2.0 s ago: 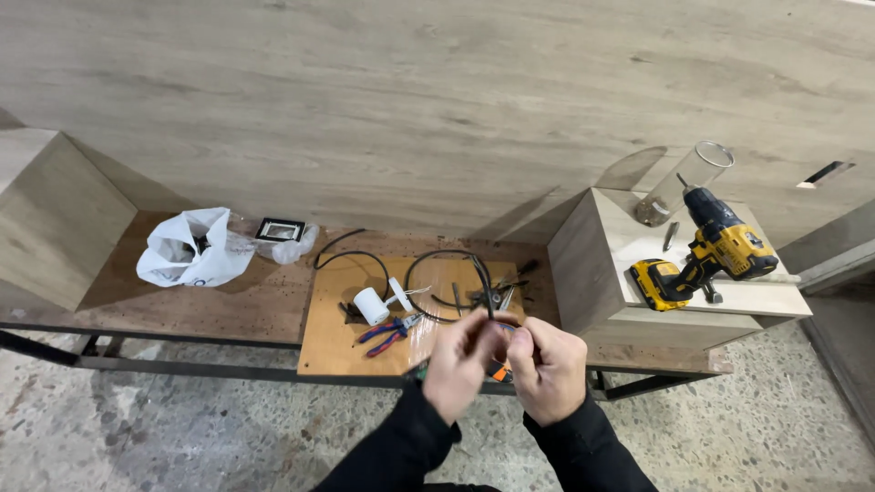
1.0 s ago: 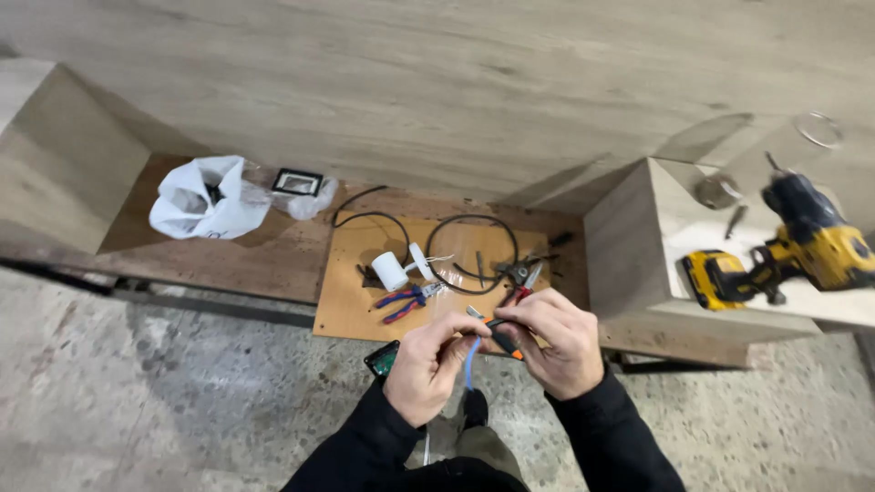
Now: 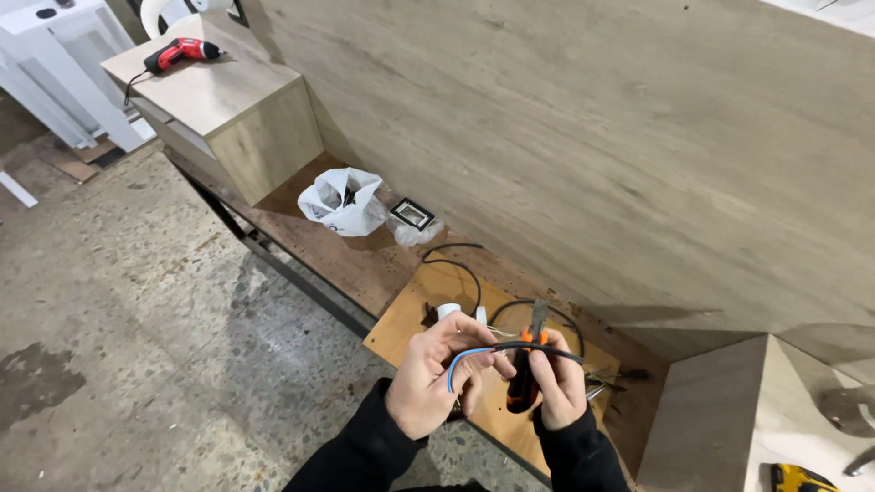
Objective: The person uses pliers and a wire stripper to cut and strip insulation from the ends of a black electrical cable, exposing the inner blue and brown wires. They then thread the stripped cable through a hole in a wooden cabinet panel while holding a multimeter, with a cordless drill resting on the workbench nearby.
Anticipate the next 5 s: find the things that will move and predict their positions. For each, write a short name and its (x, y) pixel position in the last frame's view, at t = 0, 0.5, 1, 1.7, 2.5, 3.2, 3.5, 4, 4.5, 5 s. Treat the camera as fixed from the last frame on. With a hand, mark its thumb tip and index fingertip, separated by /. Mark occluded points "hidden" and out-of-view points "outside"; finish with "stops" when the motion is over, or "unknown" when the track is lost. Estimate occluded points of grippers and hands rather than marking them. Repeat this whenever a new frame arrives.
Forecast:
black cable with blue and brown wires: (498, 347) (515, 390) (515, 409) (519, 419) (517, 422) (527, 387) (527, 372) (536, 379) (536, 384) (534, 391)
orange and black utility knife: (525, 369) (535, 381) (539, 395) (544, 403) (540, 413) (547, 386) (542, 371) (549, 375) (549, 384) (548, 390)
left hand: (488, 352)/(487, 346) (502, 386)/(505, 383) (500, 398)/(508, 402) (505, 407)/(512, 410) (507, 415)/(503, 414) (514, 380)/(508, 383) (514, 366)/(505, 382) (526, 372)/(525, 379) (524, 384)/(526, 375) (528, 386)/(524, 380)
right hand: (541, 352)/(526, 342) (496, 404)/(520, 373) (494, 431)/(530, 382) (496, 447)/(538, 382) (505, 427)/(521, 400) (521, 386)/(520, 379) (525, 369)/(529, 366) (525, 376)/(540, 368) (522, 388)/(536, 370) (527, 397)/(530, 379)

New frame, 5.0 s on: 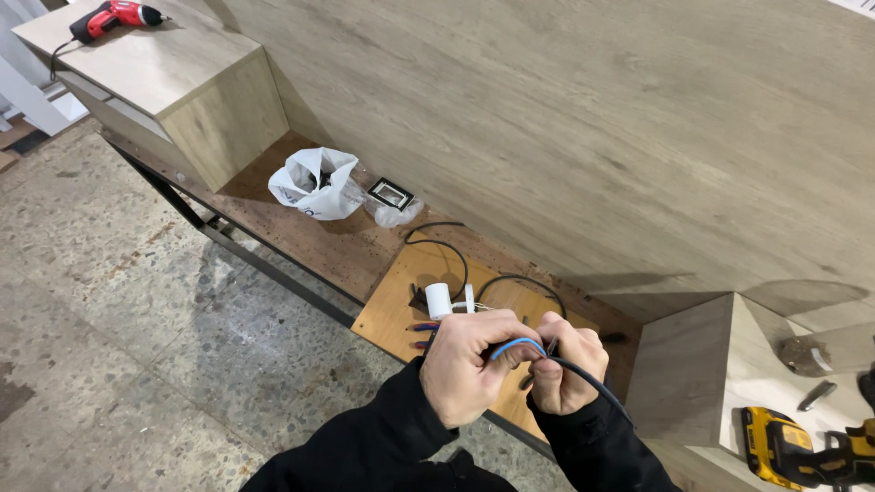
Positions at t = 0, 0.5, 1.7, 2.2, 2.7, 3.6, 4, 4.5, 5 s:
black cable with blue and brown wires: (544, 355) (542, 354) (540, 361) (546, 365) (546, 380) (549, 392) (551, 394) (551, 392) (546, 381)
orange and black utility knife: (552, 354) (550, 355) (551, 363) (555, 375) (557, 380) (559, 388) (560, 390) (559, 391) (553, 394)
left hand: (539, 351)/(534, 346) (533, 343)/(531, 348) (528, 357)/(534, 363) (538, 360)/(538, 360) (541, 369)/(535, 369) (546, 385)/(537, 383) (537, 387)/(539, 383) (538, 382)/(539, 382) (543, 370)/(536, 369)
right hand: (539, 361)/(535, 345) (536, 353)/(537, 343) (531, 380)/(553, 354) (529, 369)/(537, 355) (530, 375)/(540, 365) (542, 392)/(546, 373) (543, 396)/(549, 385) (548, 394)/(547, 384) (527, 413)/(542, 378)

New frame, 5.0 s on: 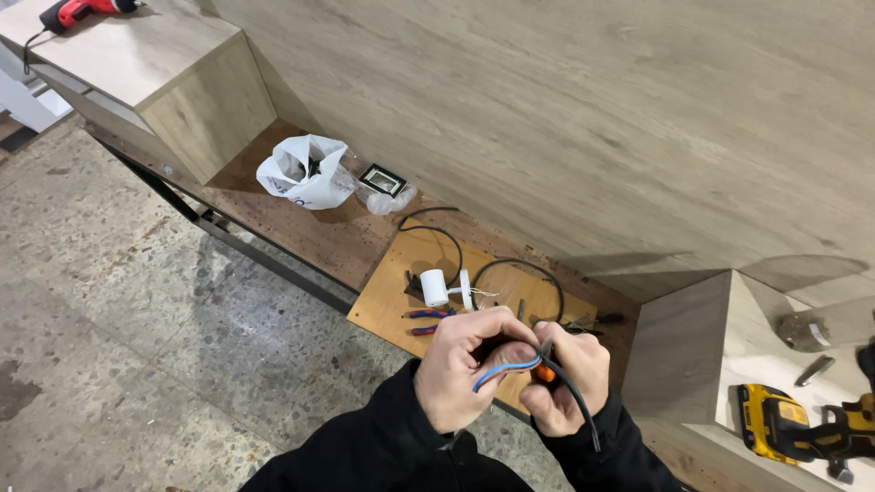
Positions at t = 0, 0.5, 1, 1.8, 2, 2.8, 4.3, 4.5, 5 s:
black cable with blue and brown wires: (540, 359) (546, 363) (552, 363) (499, 322) (514, 311) (522, 314) (428, 325) (429, 336) (408, 383)
orange and black utility knife: (547, 372) (554, 364) (562, 369) (564, 336) (578, 322) (607, 366) (627, 400) (536, 423) (530, 416)
left hand: (537, 349)/(530, 348) (537, 359)/(533, 354) (544, 357)/(539, 353) (504, 309)/(504, 316) (509, 311)/(506, 320) (525, 313)/(514, 313) (427, 332)/(419, 329) (430, 336)/(421, 329) (415, 391)/(420, 365)
right hand: (521, 391)/(537, 357) (536, 369)/(536, 348) (556, 376)/(534, 366) (546, 347)/(574, 333) (540, 320)/(554, 308) (555, 338)/(574, 305) (587, 372)/(586, 361) (472, 387)/(518, 336) (482, 395)/(482, 366)

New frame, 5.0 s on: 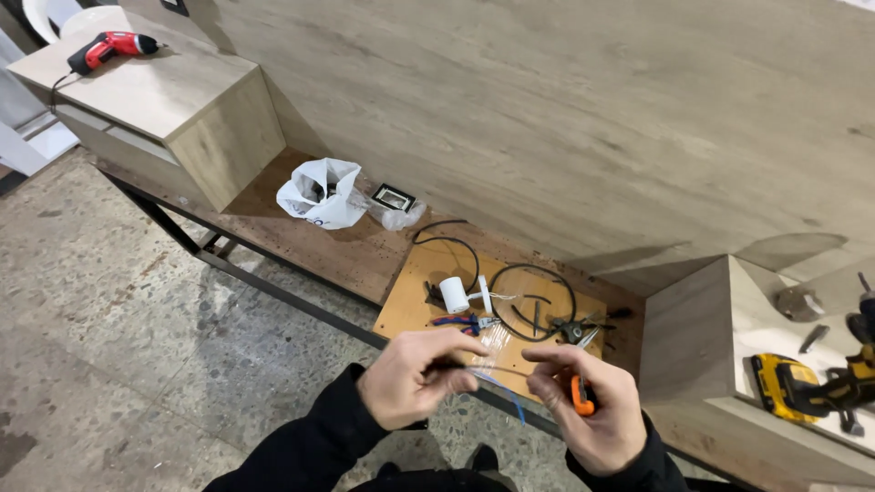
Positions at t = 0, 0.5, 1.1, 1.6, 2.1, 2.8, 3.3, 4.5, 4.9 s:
black cable with blue and brown wires: (472, 370) (476, 407) (498, 417) (512, 429) (518, 434) (529, 432) (538, 439) (550, 461) (556, 467)
orange and black utility knife: (581, 395) (574, 416) (567, 470) (559, 446) (559, 442) (569, 443) (575, 447) (590, 467) (591, 470)
left hand: (480, 376)/(481, 354) (499, 396)/(506, 401) (518, 406)/(519, 403) (528, 413)/(536, 405) (530, 415)/(548, 404) (548, 424)/(560, 408) (557, 428)/(569, 417) (568, 446)/(582, 437) (571, 451)/(585, 439)
right hand: (535, 381)/(532, 355) (584, 387)/(558, 390) (584, 448)/(562, 433) (551, 433)/(557, 383) (554, 436)/(558, 381) (560, 438)/(567, 395) (571, 442)/(570, 415) (576, 452)/(597, 386) (578, 468)/(589, 393)

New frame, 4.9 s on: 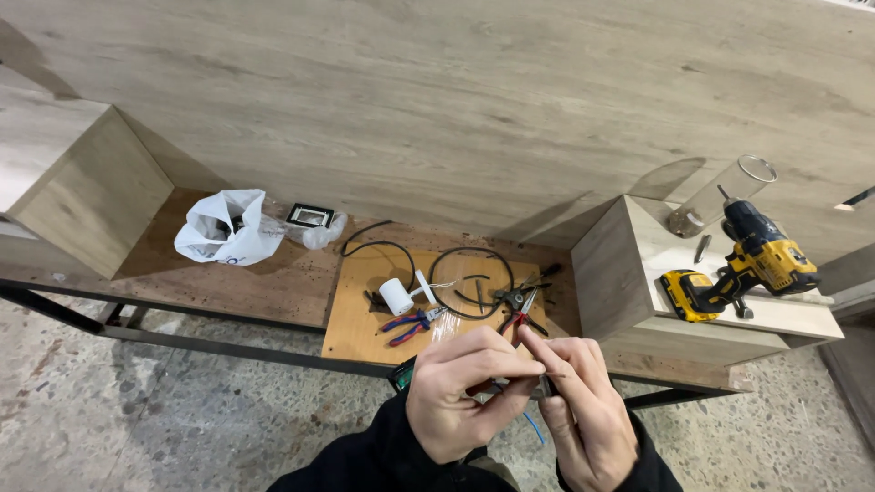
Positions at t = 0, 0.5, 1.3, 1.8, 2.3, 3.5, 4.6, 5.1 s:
black cable with blue and brown wires: (520, 398) (526, 404) (524, 407) (531, 408) (535, 410) (531, 401) (523, 393) (543, 402)
orange and black utility knife: (550, 391) (554, 399) (557, 395) (598, 363) (622, 312) (631, 258) (618, 259) (632, 409)
left hand: (529, 380)/(536, 364) (535, 390)/(543, 371) (539, 385)/(539, 379) (538, 390)/(545, 379) (548, 396)/(553, 386) (552, 388)/(555, 385) (549, 403)/(542, 399) (552, 398)/(551, 385)
right hand: (539, 394)/(532, 328) (548, 411)/(532, 345) (539, 396)/(544, 331) (546, 402)/(548, 333) (584, 370)/(554, 335) (599, 357)/(560, 336) (593, 353)/(549, 342) (578, 390)/(588, 382)

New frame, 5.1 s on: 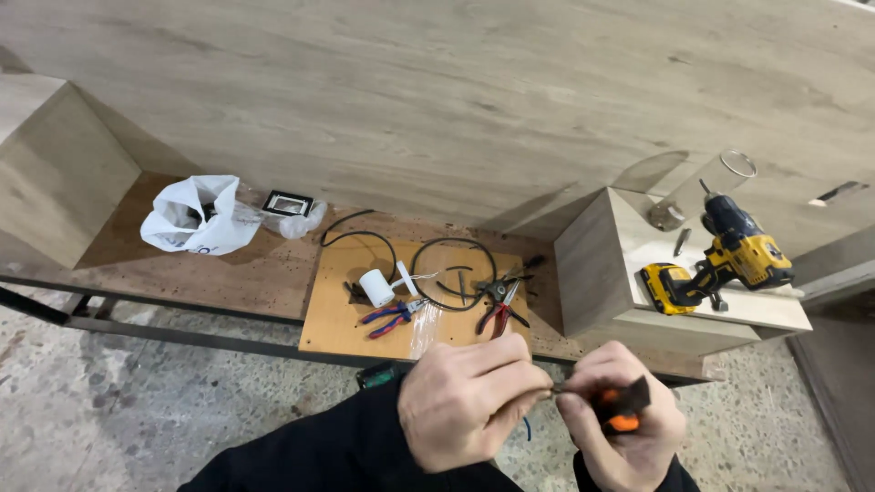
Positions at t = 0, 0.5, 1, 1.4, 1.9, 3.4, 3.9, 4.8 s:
black cable with blue and brown wires: (530, 402) (526, 412) (520, 409) (523, 413) (522, 408) (437, 342) (447, 330) (504, 342)
orange and black utility knife: (619, 410) (598, 439) (620, 434) (613, 428) (599, 421) (654, 444) (637, 344) (591, 384)
left hand: (540, 399)/(539, 386) (542, 403)/(541, 387) (533, 400)/(534, 403) (541, 411)/(542, 413) (541, 411)/(545, 413) (463, 331)/(458, 337) (469, 315)/(467, 320) (505, 341)/(509, 335)
right hand: (566, 389)/(576, 381) (578, 392)/(561, 393) (561, 412)/(613, 406) (553, 414)/(592, 406) (554, 415)/(585, 399) (618, 425)/(651, 411) (610, 315)/(610, 277) (545, 350)/(550, 345)

